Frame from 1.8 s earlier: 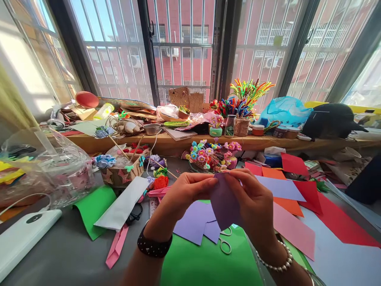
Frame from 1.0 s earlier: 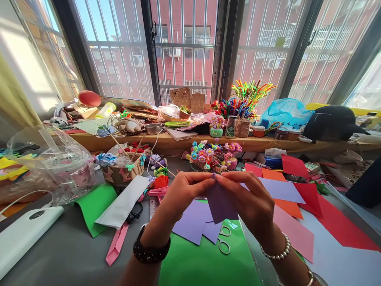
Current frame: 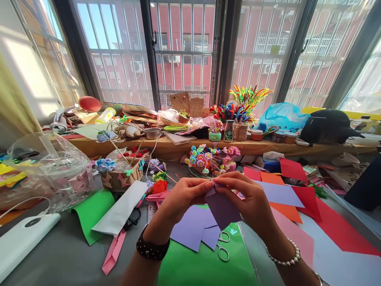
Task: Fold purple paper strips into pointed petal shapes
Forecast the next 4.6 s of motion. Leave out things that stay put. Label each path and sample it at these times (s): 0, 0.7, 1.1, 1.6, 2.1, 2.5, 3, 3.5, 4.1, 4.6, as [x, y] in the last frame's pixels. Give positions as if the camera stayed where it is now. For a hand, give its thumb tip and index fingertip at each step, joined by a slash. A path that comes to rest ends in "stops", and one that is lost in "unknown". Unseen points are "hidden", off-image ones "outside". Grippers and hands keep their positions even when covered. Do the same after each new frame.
small folded purple paper: [222, 207] [224, 207] [221, 203] [222, 202] [220, 211] [218, 211] [218, 215] [220, 214] [212, 207] [206, 212]
left hand: [216, 185]/[221, 185] [218, 187]/[220, 184] [217, 185]/[220, 183] [219, 188]/[219, 189] [219, 197]/[218, 199] [218, 201]/[215, 205] [219, 203]/[216, 207] [218, 195]/[215, 202] [219, 187]/[218, 191] [222, 197]/[217, 203]
right hand: [221, 189]/[214, 182] [220, 190]/[214, 178] [220, 185]/[220, 189] [222, 182]/[221, 188] [218, 189]/[219, 192] [216, 192]/[218, 196] [216, 189]/[218, 196] [221, 186]/[222, 193] [223, 183]/[225, 191] [226, 181]/[226, 197]

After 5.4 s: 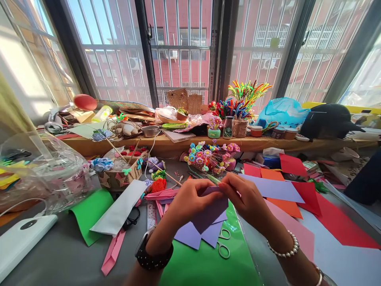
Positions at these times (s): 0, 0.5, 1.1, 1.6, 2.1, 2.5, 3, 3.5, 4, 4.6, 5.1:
small folded purple paper: [209, 209] [217, 212] [214, 207] [214, 208] [216, 205] [211, 213] [220, 162] [204, 161] [207, 162] [221, 184] [225, 193]
left hand: [225, 194]/[221, 198] [215, 196]/[217, 198] [218, 193]/[220, 195] [218, 195]/[219, 199] [222, 194]/[220, 197] [225, 200]/[221, 207] [211, 177]/[198, 160] [216, 176]/[219, 178] [217, 176]/[216, 172] [222, 179]/[224, 176] [222, 180]/[227, 184]
right hand: [221, 184]/[225, 196] [226, 186]/[233, 198] [222, 187]/[224, 194] [223, 193]/[223, 199] [224, 187]/[227, 195] [226, 182]/[232, 200] [240, 166]/[239, 172] [218, 180]/[217, 183] [220, 184]/[220, 194] [232, 176]/[231, 176] [233, 178]/[230, 172]

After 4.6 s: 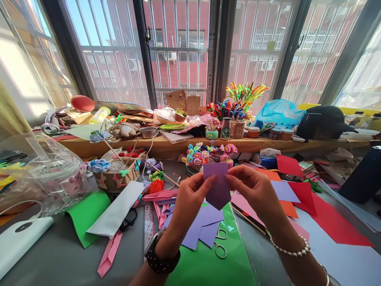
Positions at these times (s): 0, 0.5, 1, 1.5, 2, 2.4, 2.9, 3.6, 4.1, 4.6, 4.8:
small folded purple paper: [217, 184] [221, 193] [219, 196] [217, 197] [218, 197] [218, 194] [214, 205] [211, 214] [211, 196] [210, 199] [207, 199]
left hand: [217, 179]/[220, 176] [218, 180]/[223, 185] [214, 177]/[219, 176] [214, 179]/[218, 183] [220, 185]/[222, 188] [222, 189]/[224, 188] [218, 191]/[219, 194] [216, 201]/[217, 206] [214, 186]/[212, 185] [210, 180]/[211, 183] [204, 174]/[205, 181]
right hand: [227, 176]/[227, 177] [229, 178]/[225, 173] [227, 183]/[218, 177] [226, 186]/[216, 180] [226, 182]/[222, 181] [227, 181]/[225, 186] [219, 184]/[222, 190] [216, 187]/[220, 197] [220, 183]/[218, 190] [220, 187]/[215, 191] [223, 186]/[217, 189]

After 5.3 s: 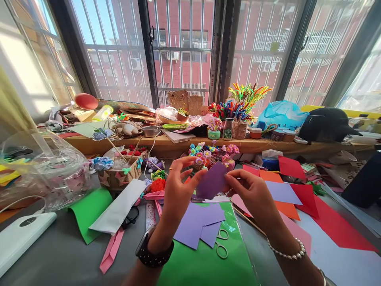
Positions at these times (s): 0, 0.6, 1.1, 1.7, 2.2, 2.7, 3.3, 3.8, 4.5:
small folded purple paper: [212, 181] [207, 167] [209, 163] [217, 166] [222, 165] [215, 163] [215, 162] [216, 163] [219, 162]
left hand: [205, 169]/[197, 162] [215, 175]/[217, 176] [215, 175]/[216, 170] [219, 179]/[201, 159] [225, 190]/[204, 159] [223, 186]/[204, 161] [221, 180]/[206, 163] [225, 182]/[210, 166] [225, 181]/[208, 168]
right hand: [224, 177]/[225, 180] [217, 180]/[215, 180] [226, 175]/[226, 182] [226, 188]/[221, 187] [224, 184]/[224, 188] [223, 182]/[227, 169] [221, 178]/[219, 186] [224, 177]/[224, 190] [225, 177]/[223, 181]

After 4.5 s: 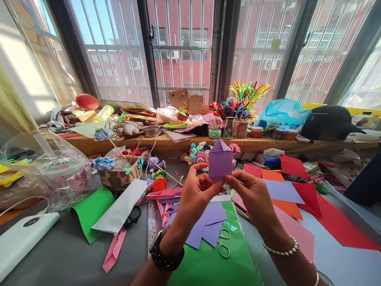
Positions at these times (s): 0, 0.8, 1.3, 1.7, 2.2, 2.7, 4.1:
small folded purple paper: [220, 161] [219, 162] [222, 179] [222, 180] [222, 184] stops
left hand: [226, 181]/[210, 167] [218, 180]/[216, 180] [212, 178]/[214, 179] [212, 177]/[214, 170] [213, 178]/[221, 174] [215, 180]/[221, 175] [216, 177]/[218, 180]
right hand: [226, 176]/[224, 181] [226, 179]/[225, 184] [236, 175]/[236, 176] [235, 178]/[229, 170] [234, 178]/[225, 174] [230, 180]/[224, 178] [229, 177]/[226, 179]

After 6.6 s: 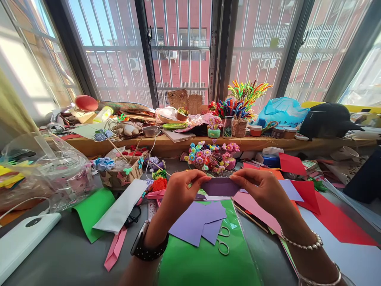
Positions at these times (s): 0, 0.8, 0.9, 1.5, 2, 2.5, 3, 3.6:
small folded purple paper: [221, 187] [219, 191] [220, 195] [214, 175] [217, 180] stops
left hand: [209, 178]/[209, 184] [222, 186]/[221, 190] [222, 187]/[221, 192] [212, 175]/[211, 173] [211, 176]/[213, 175] [212, 174]/[217, 180] [216, 184]/[218, 181] [210, 182]/[213, 178]
right hand: [233, 177]/[231, 183] [228, 179]/[226, 184] [226, 181]/[224, 187] [226, 180]/[224, 183] [226, 178]/[222, 177] [228, 179]/[221, 176] [227, 178]/[218, 177] [226, 178]/[222, 178]

